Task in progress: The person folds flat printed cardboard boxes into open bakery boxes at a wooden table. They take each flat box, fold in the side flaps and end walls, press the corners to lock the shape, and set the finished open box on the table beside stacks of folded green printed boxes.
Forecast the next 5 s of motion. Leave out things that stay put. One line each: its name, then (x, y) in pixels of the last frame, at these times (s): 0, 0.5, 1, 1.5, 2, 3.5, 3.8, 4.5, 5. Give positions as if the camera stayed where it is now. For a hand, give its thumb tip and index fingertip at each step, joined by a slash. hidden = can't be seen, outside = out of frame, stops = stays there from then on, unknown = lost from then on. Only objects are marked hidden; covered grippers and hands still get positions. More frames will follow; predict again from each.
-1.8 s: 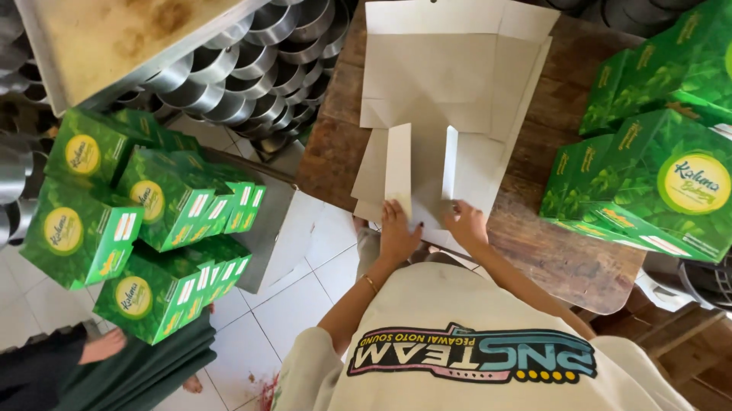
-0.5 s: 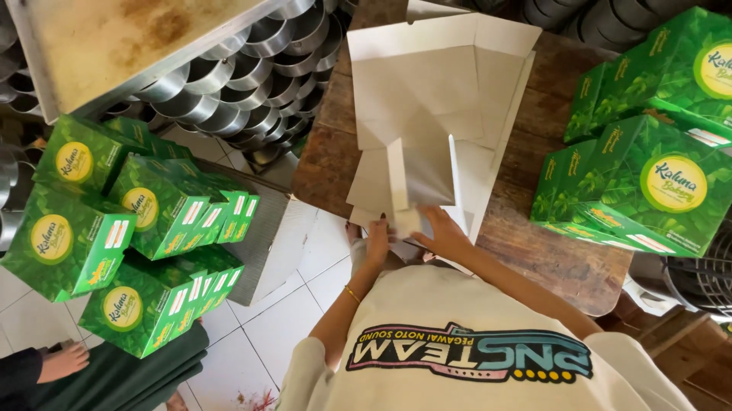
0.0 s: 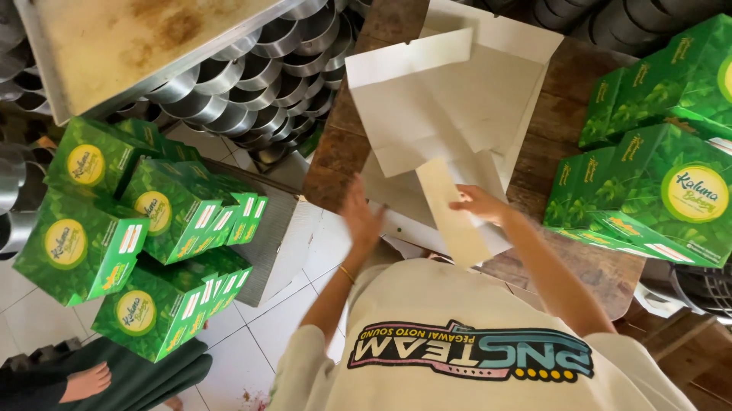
green and white foldable cardboard bakery box: (429, 154) (404, 160) (405, 166) (410, 177) (411, 170) (403, 177) stops
left hand: (391, 206)/(356, 174) (379, 201)/(379, 195) (370, 213)/(368, 211) (381, 208)/(379, 188) (390, 199)/(389, 163) (390, 202)/(395, 176) (388, 202)/(394, 176) (361, 174)/(351, 126) (363, 179)/(355, 131)
right hand: (449, 205)/(452, 187) (442, 219)/(437, 209) (418, 225)/(413, 189) (395, 204)/(404, 199) (402, 164)/(404, 145) (425, 151)/(421, 145) (416, 173)/(408, 158) (405, 159)/(417, 143) (391, 131)/(393, 120)

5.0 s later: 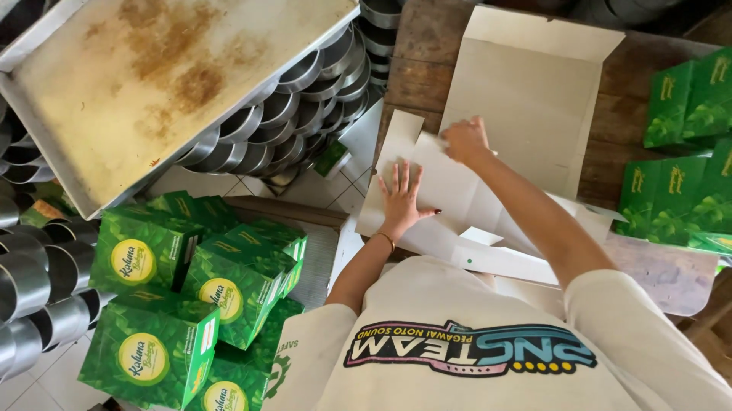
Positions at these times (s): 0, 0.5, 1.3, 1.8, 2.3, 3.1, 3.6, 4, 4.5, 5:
green and white foldable cardboard bakery box: (475, 203) (478, 210) (483, 213) (483, 211) (481, 210) (481, 206) (483, 207) (484, 209) stops
left hand: (436, 215)/(420, 167) (435, 211)/(425, 165) (429, 209)/(434, 153) (429, 210)/(431, 153) (421, 205)/(410, 170) (423, 205)/(409, 172) (378, 216)/(363, 200) (376, 202)/(372, 203) (367, 199)/(373, 201) (384, 193)/(353, 176)
right hand: (450, 155)/(449, 142) (437, 201)/(433, 158) (443, 201)/(451, 163) (444, 192)/(451, 179) (435, 154)/(449, 134) (395, 176)/(391, 140) (396, 165)/(393, 148) (390, 229)/(395, 188) (392, 212)/(399, 205) (389, 204)/(407, 169)

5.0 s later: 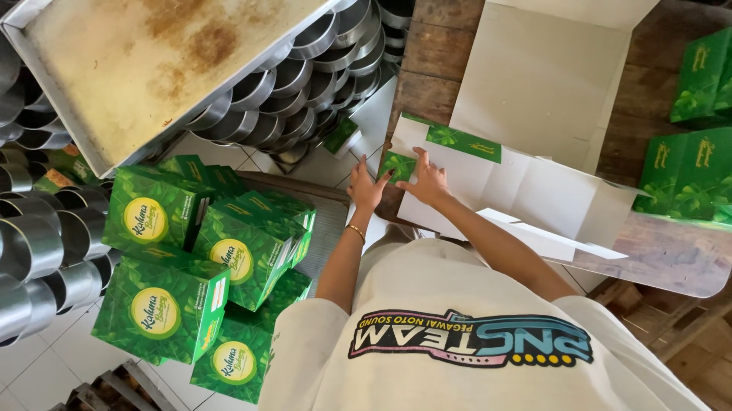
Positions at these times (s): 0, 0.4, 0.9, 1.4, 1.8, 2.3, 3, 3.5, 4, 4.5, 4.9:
green and white foldable cardboard bakery box: (501, 192) (497, 190) (503, 194) (504, 187) (503, 174) (503, 173) (501, 172) (500, 162) (519, 146) (519, 139) (523, 141)
left hand: (394, 173)/(363, 155) (397, 180)/(365, 157) (416, 185)/(423, 159) (410, 181)/(403, 146) (439, 190)/(409, 147) (443, 190)/(411, 146) (445, 188)/(457, 166) (439, 186)/(452, 161) (502, 200)/(483, 174) (481, 198)/(480, 195) (501, 218)/(501, 224)
right hand: (399, 184)/(418, 147) (397, 192)/(412, 154) (439, 239)/(439, 203) (452, 201)/(461, 197) (454, 186)/(470, 170) (456, 196)/(467, 148) (463, 206)/(465, 144) (487, 219)/(492, 185) (532, 159)/(526, 135) (533, 254)/(534, 205) (535, 228)/(535, 222)

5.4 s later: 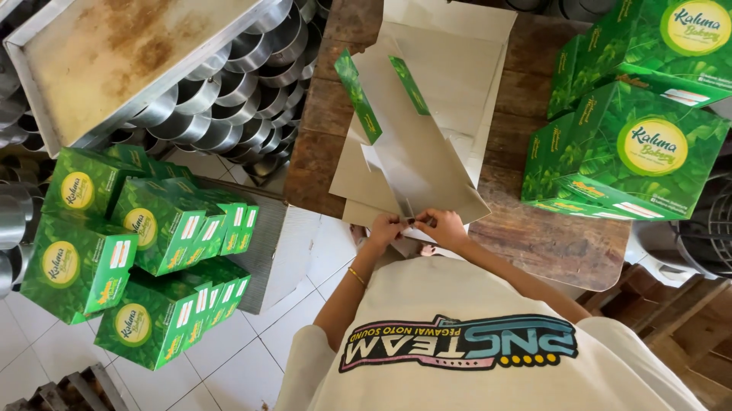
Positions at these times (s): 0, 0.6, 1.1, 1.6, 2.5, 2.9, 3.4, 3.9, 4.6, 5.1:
green and white foldable cardboard bakery box: (412, 145) (412, 143) (405, 150) (408, 154) (409, 151) (397, 139) (393, 136) (388, 139) (391, 153) (390, 153)
left hand: (407, 226)/(406, 229) (406, 220)/(413, 216) (390, 226)/(383, 230) (388, 228)/(382, 233) (395, 231)/(384, 218) (409, 229)/(401, 214) (406, 228)/(403, 227) (404, 213)/(404, 221) (431, 220)/(430, 233) (432, 222)/(431, 235)
right hand: (416, 225)/(420, 221) (418, 223)/(419, 217) (395, 226)/(399, 226) (393, 232)/(396, 227) (447, 218)/(469, 188) (426, 209)/(425, 216) (421, 196)/(418, 211) (418, 213)/(413, 217) (439, 229)/(438, 228) (437, 226)/(436, 226)

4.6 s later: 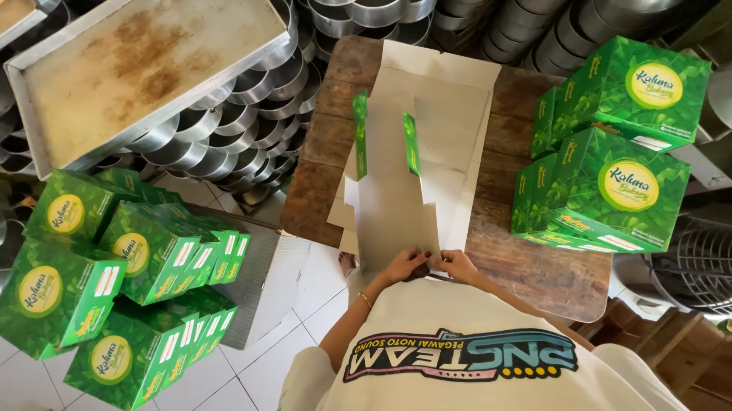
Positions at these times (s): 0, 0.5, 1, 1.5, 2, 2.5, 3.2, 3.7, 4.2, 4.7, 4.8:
left hand: (427, 252)/(425, 265) (427, 254)/(425, 268) (441, 254)/(436, 267) (437, 255)/(428, 260) (440, 259)/(434, 264) (438, 261)/(432, 266) (436, 258)/(432, 267) (436, 266)/(416, 249) (417, 231)/(408, 212) (404, 227)/(400, 206) (398, 224)/(395, 201)
right hand: (433, 262)/(432, 261) (431, 258)/(430, 259) (440, 255)/(438, 259) (447, 253)/(442, 256) (444, 261)/(440, 261) (438, 262)/(440, 266) (443, 258)/(440, 262) (433, 243)/(434, 229) (409, 230)/(428, 205) stops

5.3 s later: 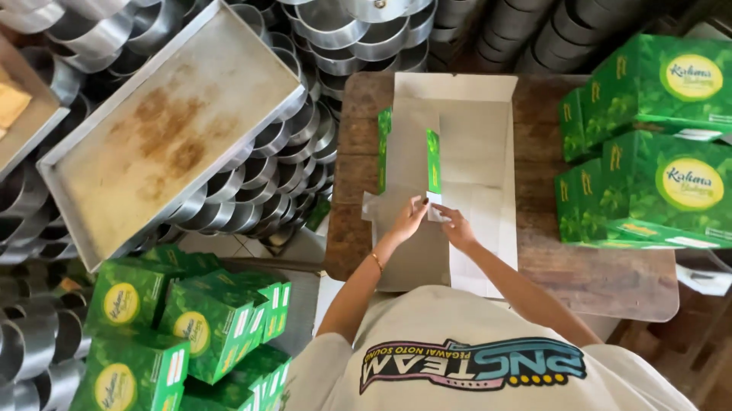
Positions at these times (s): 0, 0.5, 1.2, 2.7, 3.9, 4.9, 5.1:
green and white foldable cardboard bakery box: (407, 201) (410, 202) (420, 208) (420, 230) (463, 225) (456, 231) (441, 237)
left hand: (427, 203)/(417, 195) (429, 213)/(426, 209) (447, 245)/(450, 235) (463, 254)/(461, 237) (423, 233)/(402, 201) (400, 230)/(399, 222) (397, 225)/(393, 227)
right hand: (445, 223)/(435, 202) (446, 235)/(452, 244) (452, 235)/(450, 233) (459, 228)/(455, 234) (456, 251)/(463, 248) (418, 222)/(423, 213) (407, 232)/(414, 223)

